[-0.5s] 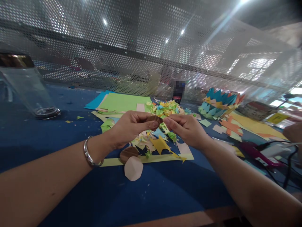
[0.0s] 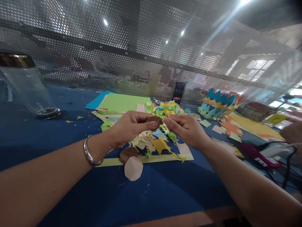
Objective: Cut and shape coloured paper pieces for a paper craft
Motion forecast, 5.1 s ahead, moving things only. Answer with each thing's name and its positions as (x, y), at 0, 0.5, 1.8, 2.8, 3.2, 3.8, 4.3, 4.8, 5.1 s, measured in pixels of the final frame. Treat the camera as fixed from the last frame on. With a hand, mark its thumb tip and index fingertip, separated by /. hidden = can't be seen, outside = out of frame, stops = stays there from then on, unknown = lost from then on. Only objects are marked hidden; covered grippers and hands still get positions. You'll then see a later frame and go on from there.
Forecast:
small brown wooden disc: (153, 120) (155, 134) (133, 122) (129, 144) (126, 156) stops
pink paper circle: (134, 168) (134, 168) (134, 168) (134, 172) (144, 146) (148, 135) (140, 123) (145, 129) (147, 131)
dark red craft knife: hidden hidden hidden (160, 139) (162, 141) (162, 145) (163, 150) (165, 153) (165, 153)
left hand: (160, 125)/(161, 128) (162, 139)/(153, 145) (139, 118)/(134, 127) (140, 162)/(139, 157) (145, 143)/(146, 143) (150, 132)/(144, 130) (145, 122)/(143, 122) (150, 131)/(149, 126) (154, 134)/(152, 132)
right hand: (163, 120)/(175, 132) (167, 115)/(175, 128) (159, 145)/(167, 143) (160, 141)/(166, 140) (159, 144)/(164, 141) (164, 147)/(166, 144) (166, 146)/(160, 144) (156, 140)/(154, 134) (157, 138)/(155, 139)

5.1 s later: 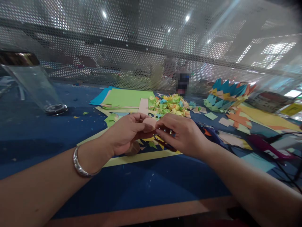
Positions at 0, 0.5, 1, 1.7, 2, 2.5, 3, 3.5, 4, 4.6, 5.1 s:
pink paper circle: (150, 124) (153, 126) (153, 124) (153, 126) (154, 126) (156, 126) (156, 128) (157, 128) (159, 132) (151, 124) (153, 119)
left hand: (157, 126)/(155, 124) (157, 122)/(159, 132) (158, 127)/(159, 130) (157, 130)/(155, 133) (155, 130)/(151, 133) (155, 129)/(154, 122) (157, 131)/(154, 122) (159, 132)/(156, 120) (157, 132)/(155, 123) (157, 125)/(149, 125) (158, 120)/(157, 120)
right hand: (159, 129)/(157, 131) (161, 127)/(163, 127) (159, 127)/(161, 125) (158, 129)/(160, 128) (159, 131)/(163, 132) (163, 132)/(166, 132) (162, 132)/(165, 133) (162, 134)/(164, 134) (163, 137)/(166, 138) (162, 127)/(163, 128) (159, 126)/(157, 128)

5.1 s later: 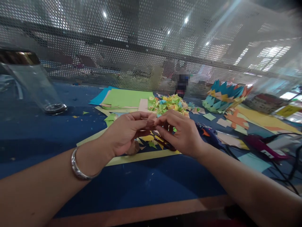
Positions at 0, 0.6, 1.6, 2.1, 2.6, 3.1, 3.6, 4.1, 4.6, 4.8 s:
pink paper circle: (152, 119) (155, 119) (156, 124) (155, 124) (152, 120) (149, 119) (147, 115) (146, 113) stops
thin blue pen: (163, 135) (163, 135) (163, 135) (163, 135) (160, 129) (171, 120) (175, 117) (181, 113) (185, 112) (186, 111)
left hand: (158, 120)/(157, 120) (159, 117)/(161, 121) (159, 126)/(159, 130) (159, 125)/(157, 129) (155, 122)/(154, 126) (154, 120)/(152, 124) (152, 115)/(149, 118) (147, 113)/(146, 113) (148, 111)/(148, 113) (151, 112)/(151, 114)
right hand: (159, 126)/(157, 128) (160, 122)/(161, 123) (156, 126)/(161, 126) (158, 126)/(161, 127) (162, 133)/(164, 133) (164, 121)/(167, 123) (161, 116)/(164, 122) (180, 102)/(172, 111) (184, 101)/(176, 110) (186, 101)/(177, 109)

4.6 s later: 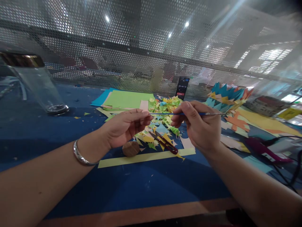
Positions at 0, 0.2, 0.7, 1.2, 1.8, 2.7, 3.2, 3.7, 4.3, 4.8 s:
pink paper circle: (147, 114) (148, 113) (148, 114) (150, 115) (146, 111) (158, 123) (158, 126) (157, 133) (153, 155) (153, 155)
yellow paper circle: (147, 138) (147, 138) (147, 138) (147, 138) (147, 138) hidden hidden (147, 138) (149, 123) (151, 125)
left hand: (148, 113)/(149, 114) (151, 113)/(151, 116) (154, 115)/(152, 118) (153, 114)/(152, 117) (151, 110)/(148, 116) (162, 125)/(157, 131) (164, 128)/(159, 135) (148, 143)/(150, 136) (150, 124)/(150, 124) (153, 124)/(152, 128)
right hand: (184, 103)/(176, 113) (186, 103)/(177, 111) (188, 101)/(178, 111) (180, 105)/(173, 116) (180, 106)/(170, 117) (159, 124)/(161, 129) (159, 125)/(164, 130) (159, 131)/(163, 137) (157, 133)/(159, 133) (157, 133)/(154, 129)

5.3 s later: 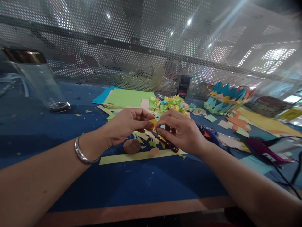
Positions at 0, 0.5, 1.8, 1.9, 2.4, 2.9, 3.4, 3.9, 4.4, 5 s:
yellow paper circle: (153, 124) (155, 124) (153, 127) (156, 125) (155, 129) (156, 129) (156, 127) (153, 119) (156, 120) (159, 119)
left hand: (156, 125)/(156, 121) (161, 129)/(158, 120) (148, 129)/(150, 122) (148, 126)/(148, 120) (150, 132)/(152, 124) (154, 131)/(156, 124) (157, 129)/(157, 127) (154, 118)/(151, 121) (159, 122)/(159, 119) (165, 124)/(164, 122)
right hand: (160, 129)/(156, 128) (159, 127)/(161, 126) (158, 129)/(160, 130) (159, 127)/(162, 129) (158, 132)/(161, 133) (159, 133)/(161, 134) (164, 131)/(165, 132) (161, 128)/(157, 125) (162, 127)/(160, 127) (163, 124)/(164, 124)

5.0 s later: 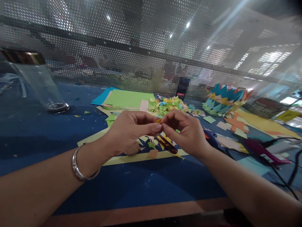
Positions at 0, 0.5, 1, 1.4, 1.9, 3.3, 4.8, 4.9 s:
left hand: (163, 126)/(163, 123) (161, 126)/(161, 123) (158, 127)/(160, 125) (159, 125)/(159, 123) (159, 127)/(156, 132) (161, 124)/(157, 117) (159, 123)/(151, 108) (158, 121)/(150, 108)

